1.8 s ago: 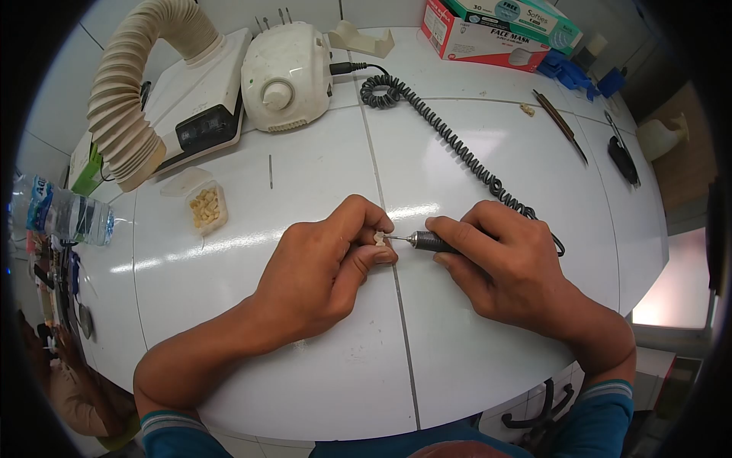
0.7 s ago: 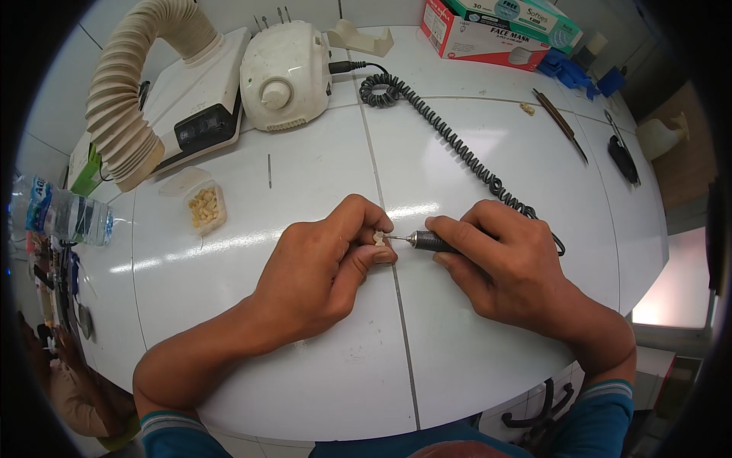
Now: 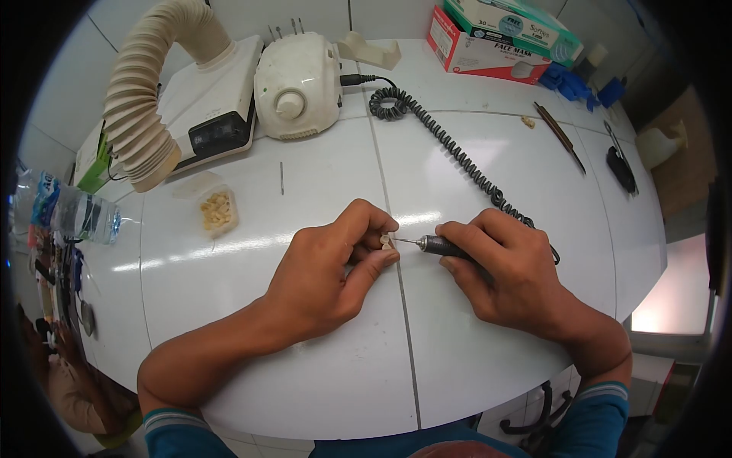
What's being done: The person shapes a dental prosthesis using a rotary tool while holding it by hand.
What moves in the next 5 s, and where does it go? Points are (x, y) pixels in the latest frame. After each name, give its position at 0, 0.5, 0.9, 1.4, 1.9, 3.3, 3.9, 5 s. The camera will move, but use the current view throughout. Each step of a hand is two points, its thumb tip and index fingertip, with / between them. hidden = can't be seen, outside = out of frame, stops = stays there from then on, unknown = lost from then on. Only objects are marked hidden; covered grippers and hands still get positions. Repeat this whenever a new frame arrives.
black rotary handpiece with coiled cord: (444, 246) (444, 248) (446, 246) (449, 244) (448, 246) (443, 250) (442, 253) (456, 256)
left hand: (388, 255)/(384, 230) (395, 257)/(387, 231) (387, 253)/(390, 226) (384, 247)/(388, 219) (385, 249)/(384, 219) (383, 251)/(382, 225) (379, 257)/(371, 241) (374, 264)/(381, 244)
right hand: (450, 264)/(446, 237) (451, 264)/(448, 239) (452, 264)/(447, 238) (453, 261)/(444, 231) (452, 262)/(442, 231) (448, 267)/(437, 231) (451, 271)/(445, 230) (464, 284)/(440, 235)

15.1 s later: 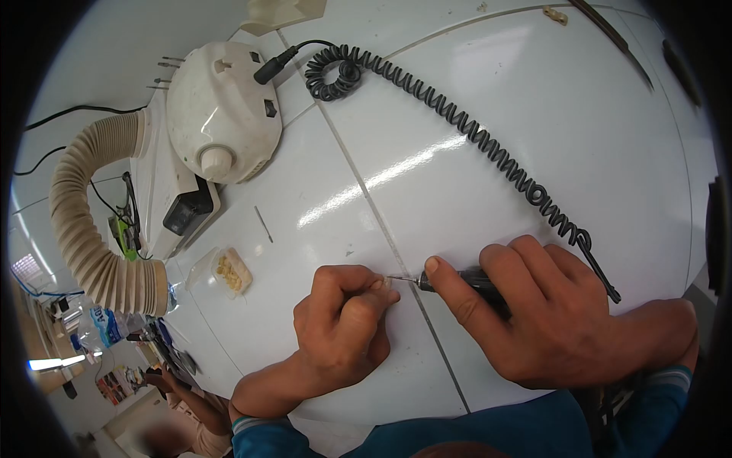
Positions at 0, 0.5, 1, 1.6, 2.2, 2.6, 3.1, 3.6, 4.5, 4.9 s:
small ivory dental prosthesis: (387, 281) (387, 280) (385, 281) (386, 280) (386, 279) (383, 277) (355, 256) (358, 264) (388, 285) (381, 279)
black rotary handpiece with coiled cord: (472, 281) (471, 280) (471, 280) (469, 279) (470, 280) (476, 281) (468, 286) (473, 274) (447, 276) (449, 267)
left hand: (372, 292)/(382, 285) (372, 293)/(382, 286) (370, 298)/(384, 287) (369, 294)/(383, 285) (372, 290)/(380, 291) (378, 279)/(372, 282) (344, 259)/(339, 258) (365, 270)/(346, 250) (390, 302)/(382, 271) (387, 297)/(383, 270)
right hand: (480, 310)/(443, 265) (480, 311)/(443, 263) (481, 307)/(443, 265) (477, 304)/(442, 262) (484, 299)/(445, 261) (485, 298)/(454, 262) (486, 297)/(454, 262) (489, 292)/(461, 254) (474, 281)/(427, 265) (469, 278)/(429, 256)

